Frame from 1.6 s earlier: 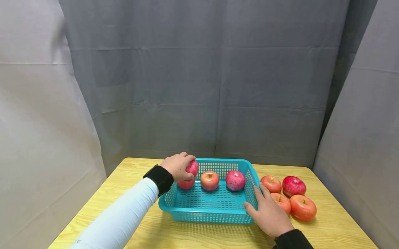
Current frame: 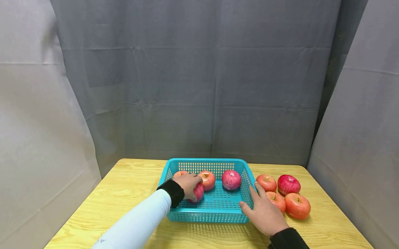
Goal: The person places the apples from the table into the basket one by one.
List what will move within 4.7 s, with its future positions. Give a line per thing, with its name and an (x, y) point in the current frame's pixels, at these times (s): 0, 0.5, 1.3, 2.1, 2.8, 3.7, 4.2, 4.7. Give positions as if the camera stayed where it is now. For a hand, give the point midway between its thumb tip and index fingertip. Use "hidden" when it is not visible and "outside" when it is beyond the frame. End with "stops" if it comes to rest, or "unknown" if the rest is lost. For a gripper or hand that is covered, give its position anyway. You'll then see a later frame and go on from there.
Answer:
orange-red apple: (274, 203) (274, 203) (274, 203) (274, 203) (274, 203) (273, 202) (274, 199) (274, 183)
left hand: (205, 190) (202, 180) (188, 183) (184, 189) unknown
right hand: (249, 191) (249, 191) (249, 190) (249, 190) (269, 186) (273, 197) (273, 194) (272, 180)

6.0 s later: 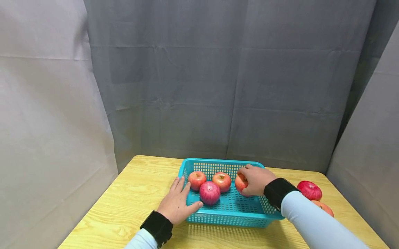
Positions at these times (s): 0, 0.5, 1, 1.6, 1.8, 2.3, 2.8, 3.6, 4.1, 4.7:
orange-red apple: (245, 183) (238, 188) (237, 193) stops
right hand: (244, 181) (237, 185) (237, 192) (239, 188) (243, 183) (262, 174) (280, 181) (282, 187) (282, 190) (286, 189)

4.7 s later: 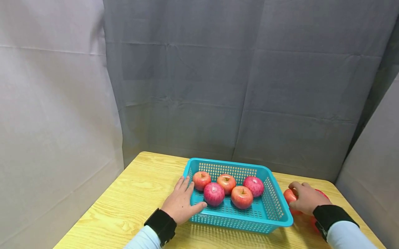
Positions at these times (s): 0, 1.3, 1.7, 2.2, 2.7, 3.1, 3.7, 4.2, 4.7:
orange-red apple: (294, 199) (270, 197) (264, 201) (261, 206) (261, 207) (260, 209) stops
right hand: (293, 195) (268, 192) (262, 197) (260, 204) (259, 207) stops

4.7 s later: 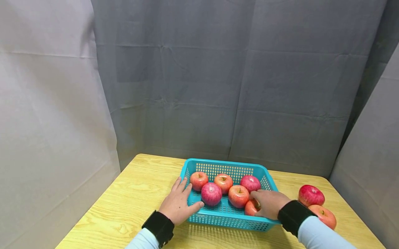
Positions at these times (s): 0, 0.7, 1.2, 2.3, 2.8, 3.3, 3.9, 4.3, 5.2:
right hand: (256, 207) (257, 205) (261, 200) (278, 196) (289, 198) (305, 207) (309, 213) stops

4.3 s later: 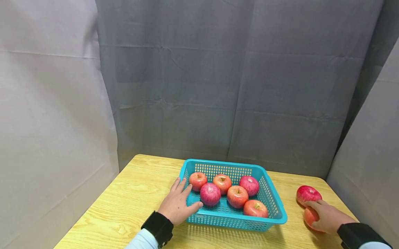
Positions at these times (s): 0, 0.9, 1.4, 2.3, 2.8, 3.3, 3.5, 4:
large orange-red apple: (318, 219) (316, 220) (312, 214) (297, 197) (280, 191) (265, 190) (256, 191) (241, 196)
right hand: (308, 213) (310, 214) (306, 209) (293, 193) (276, 189) (262, 187) (254, 188) (241, 192)

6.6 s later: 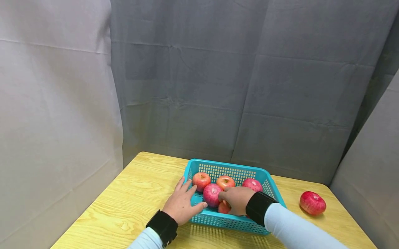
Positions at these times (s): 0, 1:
right hand: (227, 208) (242, 198)

